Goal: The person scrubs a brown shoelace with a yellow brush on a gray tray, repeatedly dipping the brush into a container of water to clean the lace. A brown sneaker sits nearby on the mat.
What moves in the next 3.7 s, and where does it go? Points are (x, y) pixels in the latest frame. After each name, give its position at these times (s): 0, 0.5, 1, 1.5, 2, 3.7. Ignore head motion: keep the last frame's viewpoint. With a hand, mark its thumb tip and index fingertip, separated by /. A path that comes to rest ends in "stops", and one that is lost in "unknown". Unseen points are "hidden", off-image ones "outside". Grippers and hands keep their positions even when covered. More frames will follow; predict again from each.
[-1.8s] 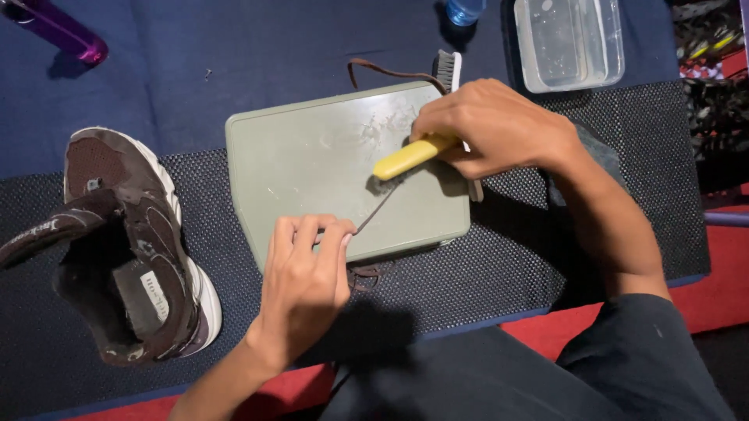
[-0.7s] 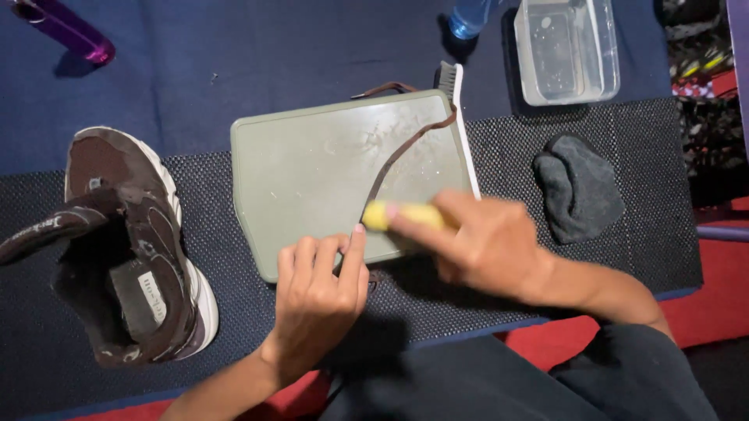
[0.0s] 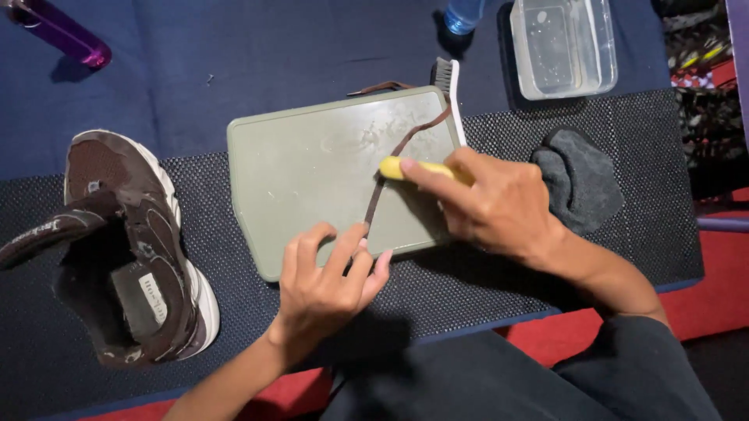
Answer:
yellow scrub brush: (433, 173) (438, 168) (440, 162) (439, 164) (443, 159) (415, 169)
left hand: (385, 246)/(358, 258) (400, 255)/(359, 271) (401, 259)/(361, 273) (399, 259)/(361, 272) (395, 254)/(366, 254) (400, 255)/(369, 224)
right hand: (445, 181)/(406, 163) (446, 177)/(412, 159) (448, 169)/(414, 152) (426, 174)/(412, 154) (448, 166)/(417, 151) (475, 4)/(463, 6)

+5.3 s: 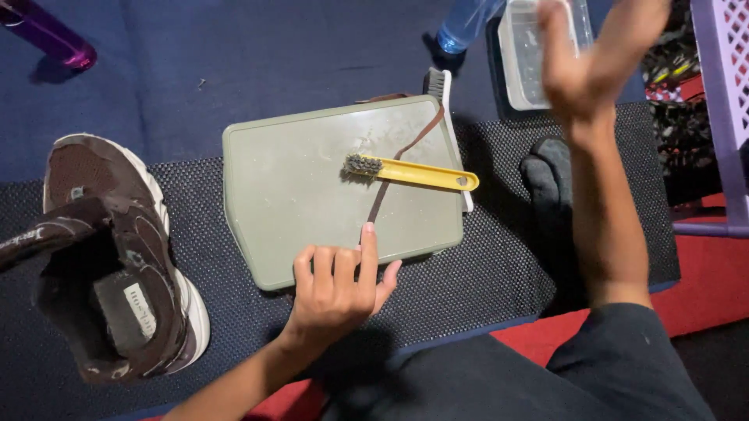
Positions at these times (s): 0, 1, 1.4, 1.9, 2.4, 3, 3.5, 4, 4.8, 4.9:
yellow scrub brush: (413, 174) (578, 83) (591, 72) (586, 51) (495, 133) (437, 175) (438, 176) (450, 166) (453, 161) (432, 206)
brown shoelace: (380, 196) (391, 178) (392, 176) (388, 182) (386, 183) (382, 196) (384, 199) (393, 190) (394, 188) (397, 177)
left hand: (396, 259)/(367, 229) (401, 259)/(371, 228) (402, 258)/(371, 227) (401, 259)/(372, 229) (398, 258)/(372, 224) (396, 259)/(371, 225) (397, 261)/(370, 239) (404, 262)/(369, 269) stops
right hand: (545, 33)/(555, 10) (580, 81)/(580, 71) (588, 75)/(589, 64) (592, 69)/(592, 43) (504, 148)/(485, 121) (441, 201)/(409, 185) (445, 202)/(409, 183) (456, 188)/(424, 172) (461, 184)/(426, 165) (447, 201)/(418, 183)

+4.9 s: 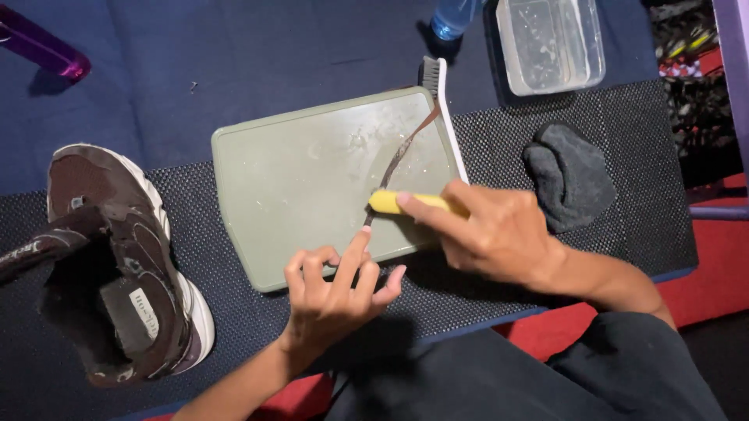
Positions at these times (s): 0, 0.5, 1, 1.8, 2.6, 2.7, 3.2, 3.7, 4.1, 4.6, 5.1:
yellow scrub brush: (424, 205) (428, 193) (438, 172) (448, 160) (455, 111) (455, 108) (420, 94) (408, 225) (425, 179) (427, 183) (425, 191)
brown shoelace: (387, 175) (392, 168) (381, 194) (387, 188) (387, 189) (392, 191) (384, 182) (382, 183) (375, 201) (374, 205) (391, 169)
left hand: (401, 268)/(361, 272) (403, 269)/(361, 271) (405, 271)/(366, 252) (404, 267)/(366, 243) (353, 259)/(359, 245) (349, 258)/(357, 245) (346, 251)/(356, 240) (357, 271)/(351, 253) (370, 270)/(354, 281) (386, 273)/(354, 281) (396, 271)/(362, 230)
right hand: (440, 198)/(408, 182) (446, 190)/(412, 174) (446, 181)/(418, 163) (457, 167)/(428, 149) (439, 123)/(430, 118) (442, 126)/(436, 121) (424, 116)/(419, 76) (426, 234)/(385, 217) (446, 197)/(399, 180) (435, 197)/(402, 179) (440, 199)/(403, 184)

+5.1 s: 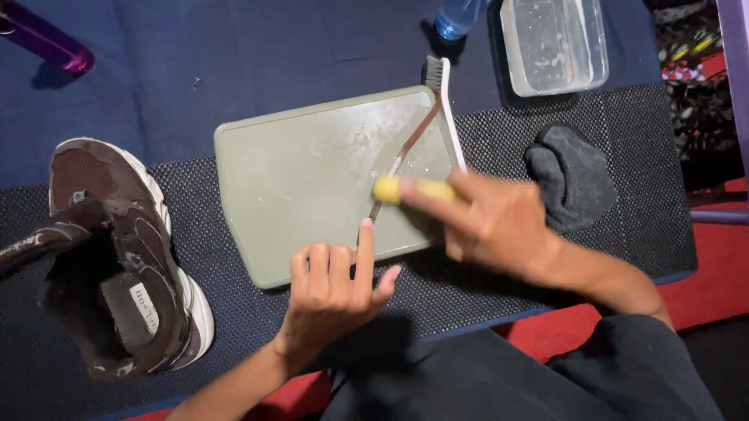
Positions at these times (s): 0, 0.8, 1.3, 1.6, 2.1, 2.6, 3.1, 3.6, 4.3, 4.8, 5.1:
yellow scrub brush: (427, 191) (438, 177) (442, 158) (444, 156) (440, 166) (437, 168) (442, 161) (435, 172) (452, 134) (427, 131) (424, 135)
brown shoelace: (394, 167) (381, 194) (380, 183) (382, 189) stops
left hand: (397, 269)/(364, 228) (403, 277)/(362, 276) (399, 277)/(357, 274) (390, 275)/(359, 275) (378, 260)/(366, 246) (383, 258)/(363, 227) (386, 255)/(362, 227) (385, 259)/(365, 230) (356, 247)/(359, 229) (350, 241)/(353, 230) (353, 248)/(365, 231)
right hand: (443, 199)/(405, 183) (447, 197)/(409, 178) (449, 180)/(414, 160) (433, 189)/(412, 164) (430, 196)/(409, 175) (413, 200)/(406, 174) (420, 192)/(408, 169) (429, 198)/(404, 178) (446, 154)/(431, 117) (421, 116)/(416, 115) (427, 111)/(412, 116)

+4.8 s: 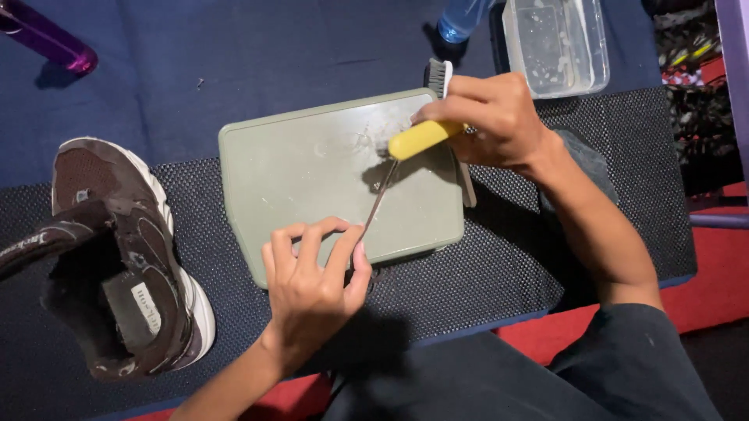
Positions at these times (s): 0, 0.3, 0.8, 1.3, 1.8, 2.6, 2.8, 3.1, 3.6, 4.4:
yellow scrub brush: (432, 132) (429, 136) (419, 218) (420, 230) (419, 232) (427, 226) (439, 195) (431, 214) (428, 198) (425, 208)
brown shoelace: (384, 187) (385, 190) (393, 178) (391, 182) (391, 179) (391, 181) (390, 180) (393, 176) (395, 167) (389, 176)
left hand: (355, 241)/(358, 230) (358, 248)/(369, 231) (380, 257)/(369, 236) (383, 259)/(371, 234) (386, 260)/(367, 237) (399, 267)/(370, 265) (401, 263)/(371, 229) (399, 260)/(369, 229) (410, 268)/(363, 261) (414, 278)/(361, 275)
right hand: (426, 117)/(421, 116) (431, 112)/(417, 117) (429, 225)/(394, 207) (439, 223)/(401, 213) (445, 225)/(399, 216) (451, 219)/(408, 208) (463, 208)/(415, 195) (461, 214)/(412, 199) (449, 209)/(406, 195) (444, 206)/(405, 190)

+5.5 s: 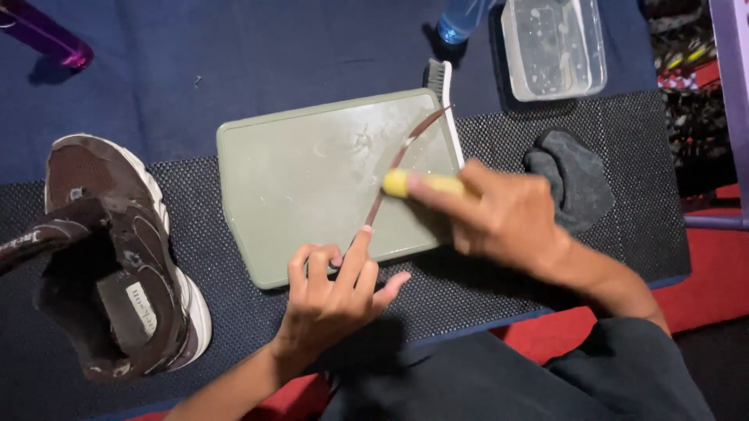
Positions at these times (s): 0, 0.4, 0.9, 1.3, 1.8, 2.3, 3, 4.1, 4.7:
yellow scrub brush: (435, 185) (447, 166) (456, 107) (456, 99) (441, 86) (449, 92) (430, 173) (437, 155) (439, 155)
brown shoelace: (396, 163) (385, 189) (385, 188) (390, 189) (392, 178) (385, 183) (372, 198) (378, 186) (380, 185)
left hand: (411, 276)/(359, 277) (400, 269)/(357, 274) (357, 261)/(361, 256) (365, 252)/(359, 246) (342, 257)/(354, 243) (349, 251)/(352, 238) (360, 262)/(350, 270) (384, 263)/(362, 228) (389, 260)/(361, 225)
right hand: (452, 187)/(417, 171) (453, 186)/(419, 167) (437, 125)/(440, 95) (470, 103)/(447, 101) (454, 91)/(437, 89) (450, 120)/(432, 70) (431, 195)/(399, 178) (442, 174)/(409, 159) (440, 171)/(413, 157)

